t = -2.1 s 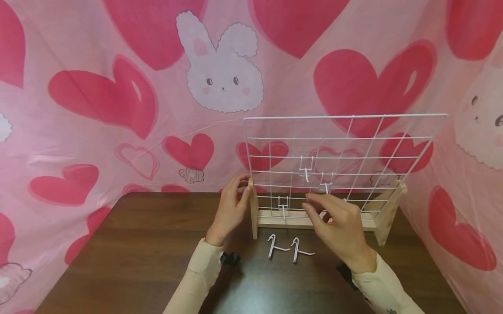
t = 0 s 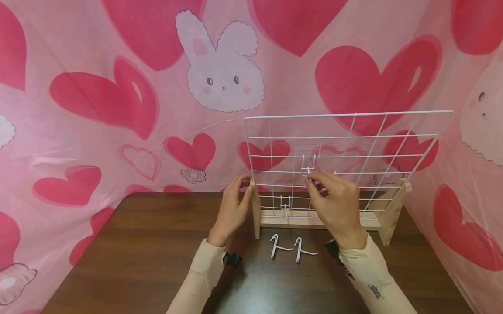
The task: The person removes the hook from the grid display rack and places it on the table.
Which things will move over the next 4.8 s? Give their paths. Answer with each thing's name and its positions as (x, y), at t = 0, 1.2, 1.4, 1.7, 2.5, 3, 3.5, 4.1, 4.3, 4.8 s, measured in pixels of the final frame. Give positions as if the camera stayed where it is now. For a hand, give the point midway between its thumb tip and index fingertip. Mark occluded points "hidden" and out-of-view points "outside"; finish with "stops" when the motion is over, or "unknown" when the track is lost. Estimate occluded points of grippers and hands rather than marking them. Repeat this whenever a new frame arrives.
white metal hook: (308, 167) (307, 166) (305, 168) (301, 172) (299, 187) (302, 202) (305, 215) (315, 228) (318, 231) (322, 241)
right hand: (308, 179) (311, 179) (312, 182) (310, 188) (310, 204) (315, 218) (321, 229) (332, 239) (335, 241) (339, 249)

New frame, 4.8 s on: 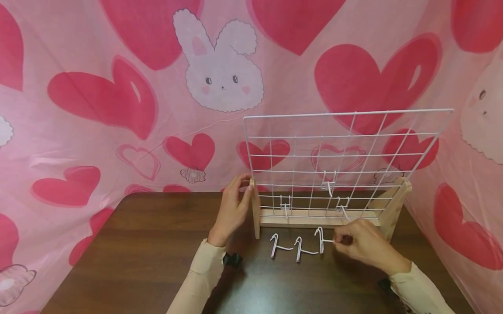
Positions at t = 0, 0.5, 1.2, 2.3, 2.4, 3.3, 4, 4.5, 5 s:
white metal hook: (322, 241) (326, 248) (326, 250) (326, 254) stops
right hand: (339, 248) (345, 254) (340, 257) (339, 261) (337, 260) (322, 239) (334, 216) (334, 205) (332, 196)

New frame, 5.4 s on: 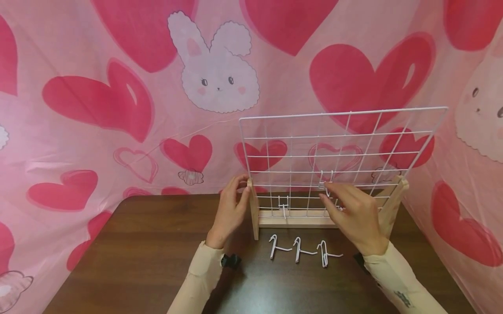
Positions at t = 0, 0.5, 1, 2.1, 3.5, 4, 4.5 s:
white metal hook: (325, 182) (326, 182) (326, 180) (320, 187) (326, 206) (328, 212) (329, 218)
right hand: (326, 192) (328, 193) (331, 193) (330, 201) (336, 220) (336, 225) (342, 232)

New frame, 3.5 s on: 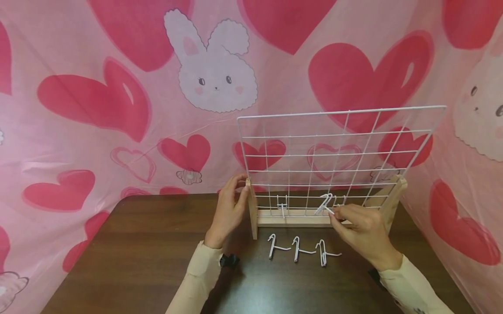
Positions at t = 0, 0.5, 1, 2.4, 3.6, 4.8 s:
white metal hook: (325, 206) (326, 212) (328, 218) (339, 238) (350, 246) (353, 247)
right hand: (335, 220) (335, 225) (341, 232) (351, 250) (365, 255) (365, 254)

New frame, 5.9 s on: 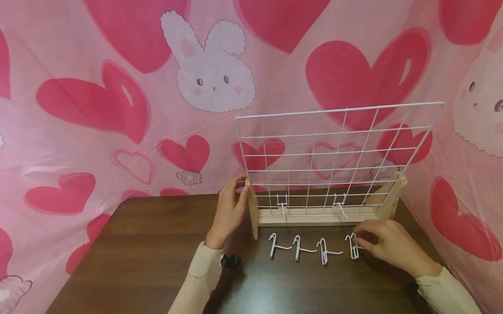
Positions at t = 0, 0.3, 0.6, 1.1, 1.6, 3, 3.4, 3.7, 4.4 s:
white metal hook: (340, 205) (340, 205) (340, 205) (340, 205) (340, 205) (340, 205) (339, 201) (340, 200) (328, 211)
right hand: (357, 241) (355, 234) (353, 227) (349, 219) (342, 215) (346, 215) (347, 213) (348, 213) (338, 227)

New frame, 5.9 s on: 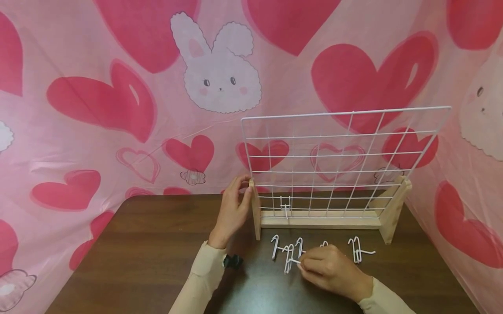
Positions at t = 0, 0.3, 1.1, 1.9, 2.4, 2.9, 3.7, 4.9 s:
white metal hook: (289, 259) (286, 264) (284, 274) (280, 270) (281, 270) stops
right hand: (303, 273) (303, 277) (297, 280) (293, 278) (294, 279) (294, 280) (288, 273) (290, 224)

